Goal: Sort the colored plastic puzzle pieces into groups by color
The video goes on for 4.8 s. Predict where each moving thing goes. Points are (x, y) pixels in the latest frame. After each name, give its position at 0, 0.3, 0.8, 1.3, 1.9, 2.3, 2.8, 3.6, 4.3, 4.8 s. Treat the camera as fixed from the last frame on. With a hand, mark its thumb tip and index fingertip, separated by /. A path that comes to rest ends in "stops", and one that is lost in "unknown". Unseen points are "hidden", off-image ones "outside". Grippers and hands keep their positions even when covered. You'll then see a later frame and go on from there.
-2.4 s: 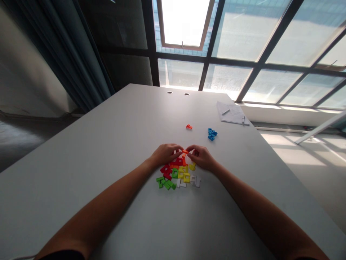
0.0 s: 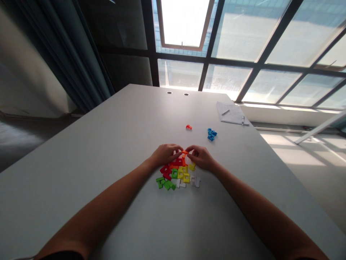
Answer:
orange puzzle piece: (185, 152) (185, 152) (185, 152) (185, 152) (185, 151) (195, 144) (196, 143) (191, 129) stops
right hand: (188, 156)/(186, 153) (188, 155)/(186, 153) (188, 155)/(186, 152) (189, 154)/(186, 152) (188, 154)/(186, 152) (198, 144)/(196, 143) (199, 145)/(197, 142) (194, 143)/(191, 137) (188, 156)/(185, 155) (189, 161)/(181, 158)

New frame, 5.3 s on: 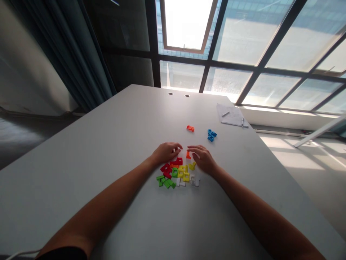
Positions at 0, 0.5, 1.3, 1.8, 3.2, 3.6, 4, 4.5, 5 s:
orange puzzle piece: (188, 155) (188, 154) (188, 154) (188, 154) (187, 153) (187, 154) (186, 152) (190, 147) (188, 136)
right hand: (193, 153)/(186, 153) (191, 153)/(187, 153) (191, 153)/(187, 152) (191, 153)/(186, 152) (191, 153)/(187, 152) (191, 153)/(187, 153) (190, 154)/(189, 153) (194, 150)/(192, 149) (191, 137)/(188, 138)

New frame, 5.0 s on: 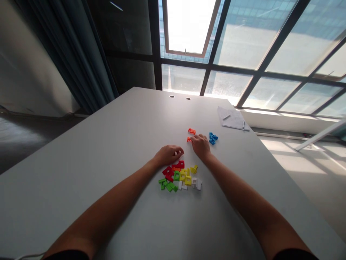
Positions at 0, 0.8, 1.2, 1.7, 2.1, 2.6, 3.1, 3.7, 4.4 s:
red puzzle piece with hole: (181, 164) (181, 164) (181, 164) (190, 156) (189, 156) (189, 155) (187, 156) (187, 155) (170, 140)
left hand: (181, 155)/(183, 155) (180, 154)/(183, 154) (180, 154)/(183, 155) (181, 154)/(183, 155) (181, 154)/(183, 155) (183, 158)/(184, 154) (184, 159)/(184, 155) (184, 158)/(184, 154) (172, 144)/(167, 143)
right hand: (192, 140)/(190, 142) (194, 154)/(189, 154) (189, 163)/(182, 160) (194, 156)/(189, 153) (190, 157)/(187, 156) (190, 158)/(189, 152) (189, 160)/(188, 153) (190, 158)/(189, 152) (192, 158)/(188, 156)

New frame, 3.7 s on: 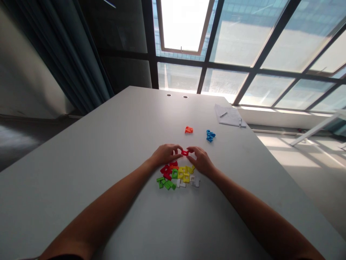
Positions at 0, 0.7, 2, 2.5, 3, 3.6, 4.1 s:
red puzzle piece with hole: (185, 153) (168, 138) (171, 130) stops
red puzzle piece: (174, 164) (174, 164) (184, 154) (184, 154) (184, 154) (183, 154) (175, 142)
left hand: (183, 156)/(182, 152) (170, 142)/(165, 142) (180, 155)/(181, 151) (181, 156)/(180, 155) (180, 155)/(180, 155) (180, 154)/(180, 155) (173, 145)/(172, 144)

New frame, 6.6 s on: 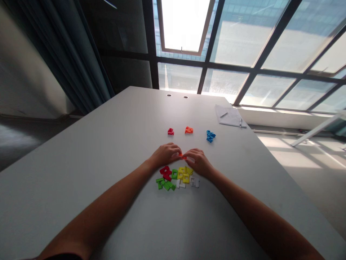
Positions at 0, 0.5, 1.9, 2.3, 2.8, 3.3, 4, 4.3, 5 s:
orange puzzle piece: (183, 157) (184, 154) (190, 141) (189, 133) stops
yellow puzzle piece: (190, 170) (190, 170) (190, 170) (190, 170) (190, 170) (186, 158) (184, 153) stops
left hand: (182, 157)/(181, 156) (182, 158)/(180, 155) (180, 154)/(174, 156) (180, 154)/(174, 156) (180, 154)/(174, 156) (180, 154)/(173, 156) (181, 157)/(182, 151) stops
right hand: (186, 159)/(182, 158) (188, 156)/(186, 154) (189, 154)/(187, 146) (191, 150)/(190, 146) (190, 156)/(188, 156) (190, 157)/(187, 156) (186, 155)/(185, 154) stops

